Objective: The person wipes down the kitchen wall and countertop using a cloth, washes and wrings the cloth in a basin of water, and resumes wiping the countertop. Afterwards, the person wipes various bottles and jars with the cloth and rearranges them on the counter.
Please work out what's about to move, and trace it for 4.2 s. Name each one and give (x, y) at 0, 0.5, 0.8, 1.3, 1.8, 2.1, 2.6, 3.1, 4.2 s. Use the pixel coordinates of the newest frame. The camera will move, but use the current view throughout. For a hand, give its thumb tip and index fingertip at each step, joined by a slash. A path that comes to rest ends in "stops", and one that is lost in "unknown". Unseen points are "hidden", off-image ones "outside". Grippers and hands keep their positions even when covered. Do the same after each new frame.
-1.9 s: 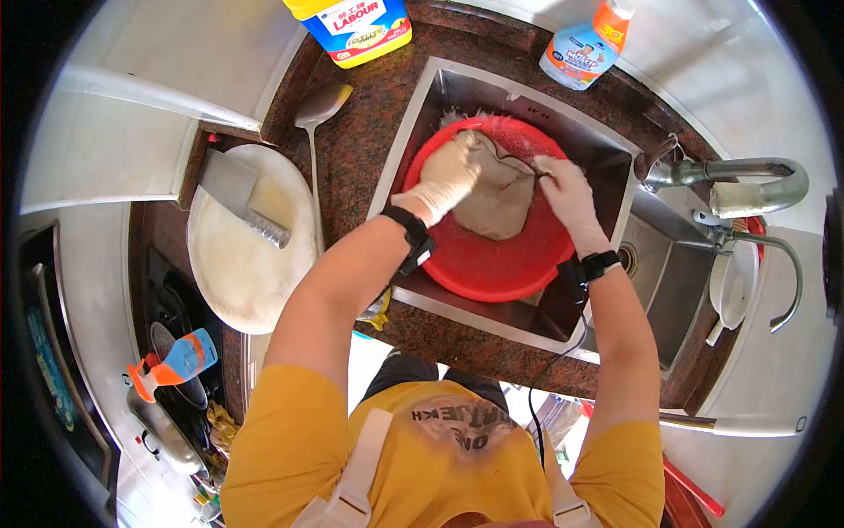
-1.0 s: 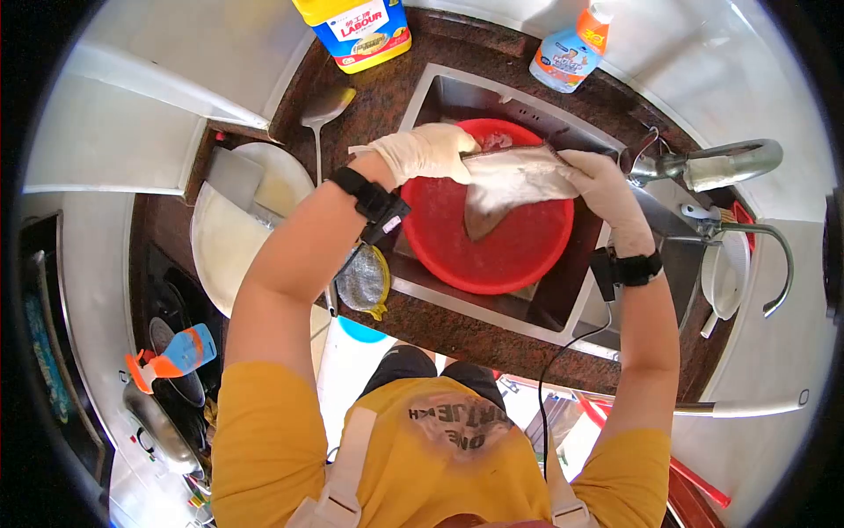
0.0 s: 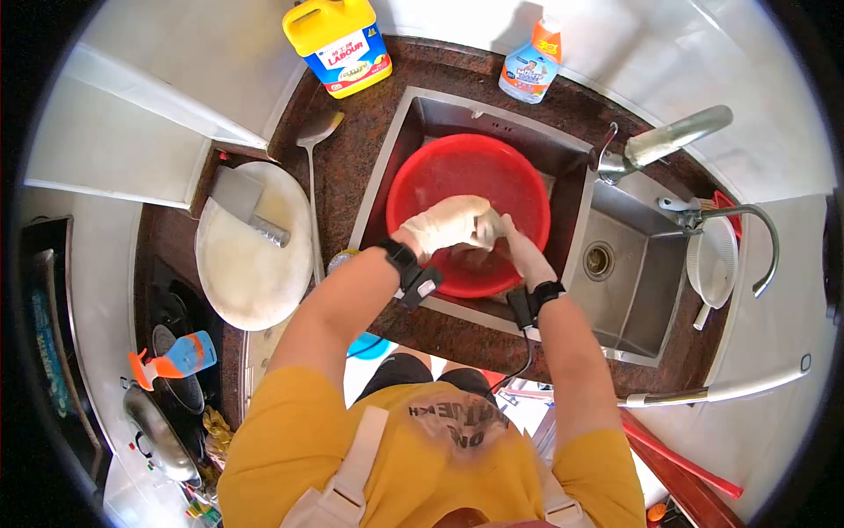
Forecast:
grey dishcloth: (484, 232) (481, 240) (477, 236) (463, 247) (435, 247) (437, 256) (454, 271) (474, 280) outside
left hand: (489, 214)/(495, 228) (461, 206)/(499, 214) (490, 249)/(500, 238) (466, 257)/(486, 249) (465, 272)/(467, 259) (470, 274)/(468, 267) (487, 268)/(485, 260) (482, 302)/(462, 269) outside
right hand: (495, 217)/(478, 220) (485, 207)/(483, 203) (469, 239)/(466, 199) (452, 237)/(440, 226) (423, 231)/(410, 223) (425, 234)/(412, 236) (431, 239)/(422, 249) (478, 248)/(464, 241) outside

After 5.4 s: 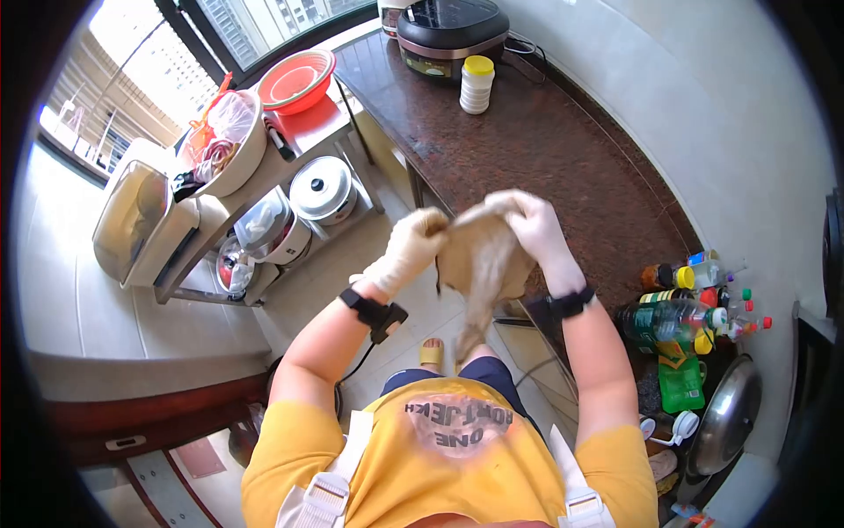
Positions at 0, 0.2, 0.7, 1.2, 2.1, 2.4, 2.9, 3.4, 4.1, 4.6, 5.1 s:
grey dishcloth: (483, 264) (486, 191) (425, 129) (528, 113) (665, 244) (663, 250) (620, 270) (588, 342) (564, 238) (523, 210) (534, 123)
left hand: (442, 234)/(443, 222) (464, 185)/(453, 152) (443, 124)/(414, 106) (544, 114)/(522, 90) (671, 259)/(686, 254) (666, 264)/(674, 261) (615, 288)/(637, 280) (567, 361)/(592, 361) (570, 221)/(566, 233) (513, 230)/(535, 207) (546, 133)/(539, 103)
right hand: (505, 213)/(492, 197) (494, 161)/(504, 129) (562, 221)/(574, 195) (561, 224)/(574, 199) (581, 323)/(593, 315) (583, 322)/(596, 315) (589, 340)/(602, 330) (595, 379)/(612, 390) (614, 356)/(631, 373) (613, 351)/(628, 369) (607, 364)/(623, 382)

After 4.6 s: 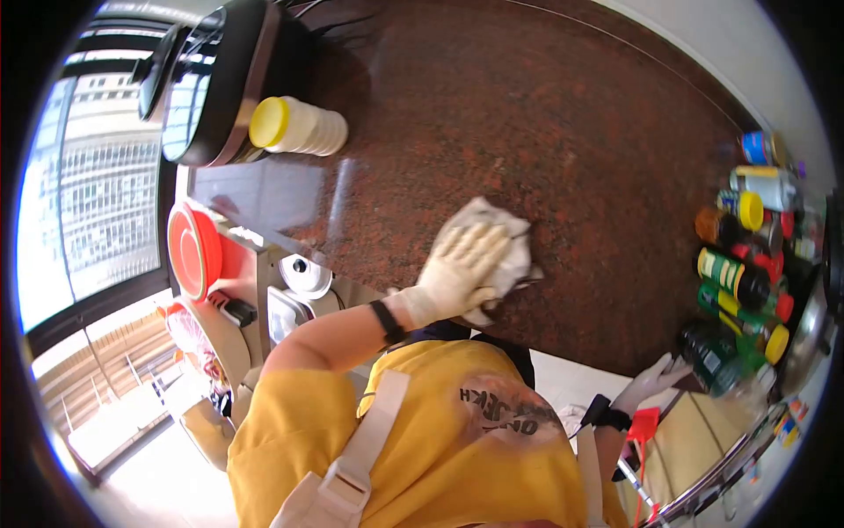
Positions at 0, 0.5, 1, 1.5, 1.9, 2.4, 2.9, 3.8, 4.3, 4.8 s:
grey dishcloth: (488, 253) (420, 95) (536, 25) outside outside (725, 106) (689, 61) (657, 286) (679, 449) (732, 410)
pale pink towel: hidden hidden hidden hidden hidden hidden hidden (752, 422) (750, 422) (751, 474)
left hand: (490, 292)/(503, 239) (447, 89)/(401, 54) (585, 52)/outside outside outside (741, 131)/(745, 110) (693, 62)/(709, 56) (702, 326)/(698, 319) (698, 473)/(687, 467) (745, 421)/(745, 421)
right hand: (673, 352)/(694, 359) (671, 350)/(693, 361) (674, 352)/(691, 365) (674, 354)/(693, 361) (669, 355)/(684, 363) (661, 357)/(677, 366) (662, 356)/(675, 363) (657, 424)/(679, 430) (746, 403)/(757, 407) (745, 472)/(750, 465)

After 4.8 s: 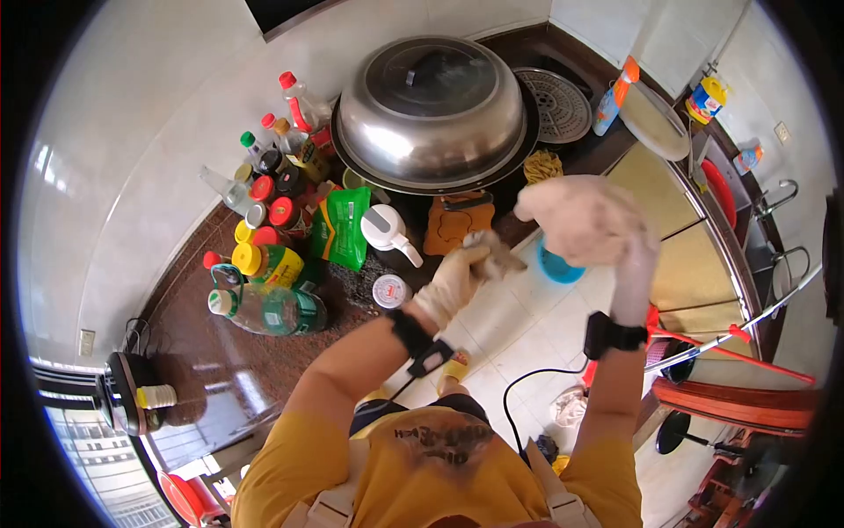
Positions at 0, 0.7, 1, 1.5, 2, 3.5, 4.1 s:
grey dishcloth: (493, 256) (509, 195) (509, 195) (509, 195) hidden hidden hidden
pale pink towel: (580, 219) (478, 362) (212, 415) (129, 346) (120, 49) hidden hidden
left hand: (484, 243)/(491, 240) (468, 315)/(488, 282) (224, 378)/(248, 351) (154, 365)/(152, 353) (189, 387)/(172, 378) stops
right hand: (622, 219)/(621, 204) (572, 338)/(558, 280) (304, 477)/(359, 357) (126, 331)/(131, 308) (100, 71)/(119, 40) unknown

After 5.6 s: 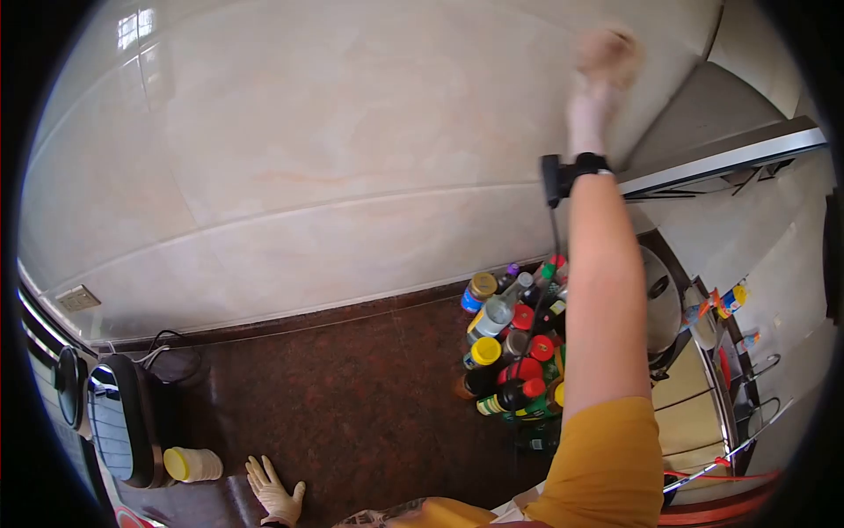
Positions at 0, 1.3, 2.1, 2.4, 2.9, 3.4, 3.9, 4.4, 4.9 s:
pale pink towel: (608, 59) (180, 299) (454, 277) (297, 315) (230, 353) (294, 345) outside (270, 509) (236, 498)
right hand: (571, 82)/(583, 72) (191, 299)/(186, 292) (429, 271)/(431, 262) (298, 310)/(297, 299) (247, 366)/(243, 354) (300, 370)/(302, 350) outside outside/(258, 509) (242, 497)/(227, 495)

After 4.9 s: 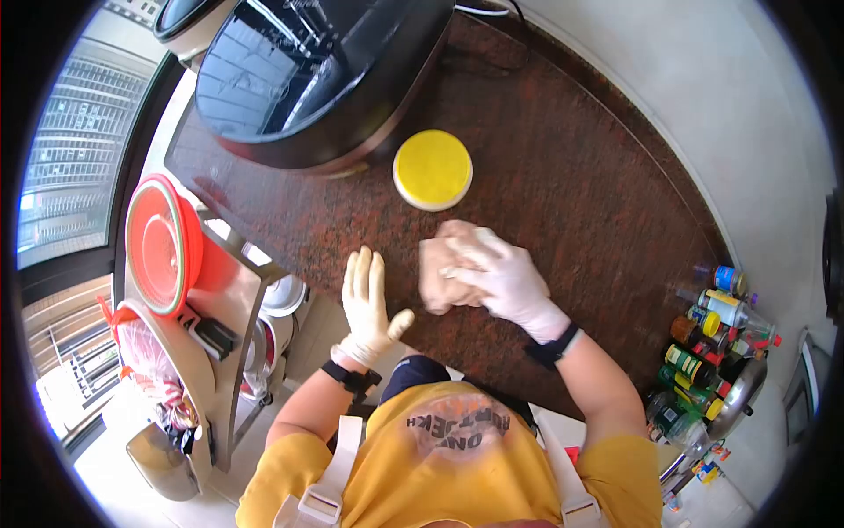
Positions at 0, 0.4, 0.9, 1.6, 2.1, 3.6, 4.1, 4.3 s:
grey dishcloth: hidden hidden hidden hidden (693, 467) (693, 442) (695, 474) (691, 492)
pale pink towel: (459, 268) (491, 71) (694, 252) (626, 374) (611, 429) (657, 467) (685, 464) (691, 437)
left hand: (418, 310)/(379, 254) (434, 301)/(401, 249) (439, 298)/(410, 252) (445, 320)/(430, 284) (602, 444)/(629, 425) (653, 476)/(652, 469) (679, 471)/(681, 464) (688, 442)/(690, 437)
right hand: (469, 271)/(449, 256) (499, 85)/(500, 52) (692, 245)/(702, 240) (624, 382)/(637, 372) (603, 435)/(615, 426) (696, 438)/(700, 433) (693, 473)/(692, 468) (685, 496)/(685, 493)

